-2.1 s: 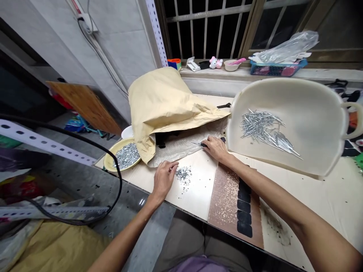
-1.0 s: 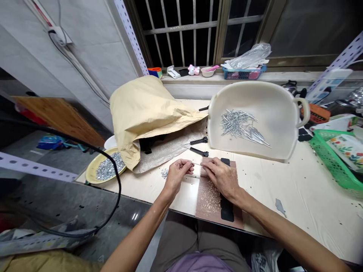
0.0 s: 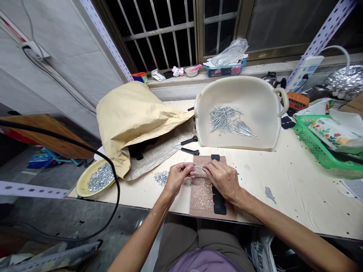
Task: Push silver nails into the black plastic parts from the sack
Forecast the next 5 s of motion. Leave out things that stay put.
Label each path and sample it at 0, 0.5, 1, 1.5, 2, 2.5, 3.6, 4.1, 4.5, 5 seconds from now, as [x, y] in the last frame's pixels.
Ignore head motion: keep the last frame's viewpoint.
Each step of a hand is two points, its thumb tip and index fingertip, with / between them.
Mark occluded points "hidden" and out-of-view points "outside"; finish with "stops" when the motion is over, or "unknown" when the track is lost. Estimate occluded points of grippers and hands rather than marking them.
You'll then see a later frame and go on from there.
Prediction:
black plastic part with silver nail: [205, 168] [206, 169] [205, 170] [213, 171] [234, 162] [236, 162] [238, 166] [236, 158] hidden hidden
left hand: [193, 166]/[195, 165] [194, 165]/[196, 164] [194, 166]/[195, 165] [199, 166]/[199, 166] [204, 164]/[204, 159] [207, 168]/[205, 159] [204, 167]/[203, 155] [204, 167]/[203, 156] [203, 169]/[203, 158] [166, 177]/[168, 174]
right hand: [206, 169]/[206, 169] [205, 168]/[207, 170] [202, 169]/[203, 171] [211, 174]/[209, 169] [229, 162]/[229, 162] [230, 167]/[229, 168] [232, 168]/[231, 168] [232, 158]/[233, 160] unknown

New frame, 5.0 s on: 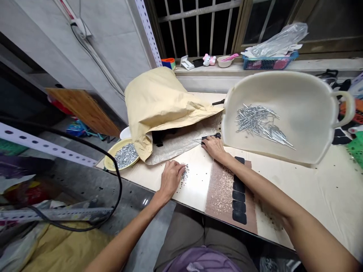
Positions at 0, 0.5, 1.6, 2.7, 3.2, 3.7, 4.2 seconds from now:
black plastic part with silver nail: [208, 145] [214, 149] [218, 168] [229, 170] [253, 171] [261, 160] [264, 164]
left hand: [186, 168]/[188, 166] [189, 170]/[189, 173] [206, 164]/[206, 161] [217, 164]/[215, 163] [233, 166]/[230, 159] stops
right hand: [203, 145]/[203, 143] [207, 147]/[206, 145] [221, 172]/[216, 168] [228, 171]/[228, 171] [252, 170]/[248, 169] [256, 157]/[254, 158] [260, 167]/[256, 168]

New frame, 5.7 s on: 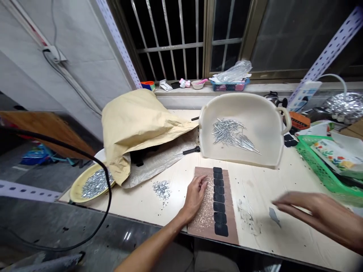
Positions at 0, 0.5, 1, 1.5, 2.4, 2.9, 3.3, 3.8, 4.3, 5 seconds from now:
black plastic part with silver nail: [191, 150] [189, 152] [185, 157] [183, 180] [189, 178] [199, 184] [235, 219] [236, 223] [231, 212] [233, 174]
left hand: [207, 183]/[209, 176] [152, 185]/[156, 181] [152, 185]/[153, 187] [167, 176]/[169, 178] [174, 176]/[175, 178] [192, 179]/[188, 175] [231, 210]/[224, 205] [234, 219]/[222, 209] [226, 206]/[217, 196] [205, 187]/[202, 177]
right hand: [282, 214]/[275, 210] [184, 155]/[182, 155] [182, 159]/[177, 156] [179, 185]/[173, 180] [187, 184]/[181, 178] [198, 186]/[197, 182] [242, 224]/[238, 218] [244, 231]/[239, 225] [241, 219]/[235, 213] [231, 173]/[230, 173]

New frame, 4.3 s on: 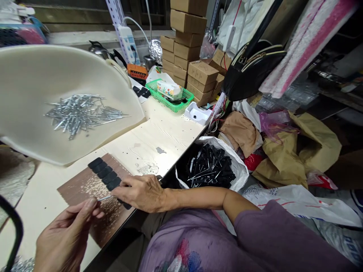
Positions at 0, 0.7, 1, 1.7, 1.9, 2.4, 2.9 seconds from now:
black plastic part with silver nail: [116, 196] [106, 161] [102, 156] [103, 155] [112, 174] [108, 160] [172, 170]
left hand: [100, 201]/[93, 201] [64, 213]/[62, 203] [69, 212]/[61, 204] [71, 212]/[64, 201] [71, 213]/[62, 202] [72, 213]/[64, 200] [72, 213]/[67, 202]
right hand: [119, 194]/[117, 194] [100, 163]/[103, 163] [100, 165]/[104, 166] [100, 165]/[106, 166] [106, 175]/[111, 176] [101, 165]/[105, 164] [169, 168]/[171, 171]

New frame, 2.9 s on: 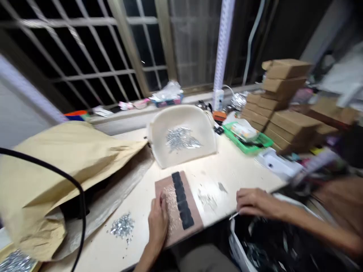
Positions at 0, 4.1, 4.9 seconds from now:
large yellow sack: [60, 181] [48, 184] [56, 190]
left hand: [164, 200]/[163, 191] [63, 177]/[48, 163] [137, 153]/[135, 158]

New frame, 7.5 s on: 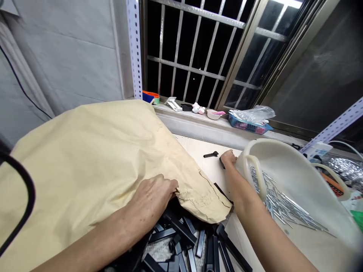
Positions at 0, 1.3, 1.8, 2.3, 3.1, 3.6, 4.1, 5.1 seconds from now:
large yellow sack: [99, 181] hidden [103, 193] [124, 184] [137, 201] stops
bunch of black plastic parts: [225, 162] [225, 144] [238, 246] hidden hidden hidden hidden hidden
right hand: [220, 150]/[224, 149] [215, 145]/[210, 150] [238, 171]/[226, 168] [234, 202]/[227, 191] [252, 263]/[246, 253] outside outside outside

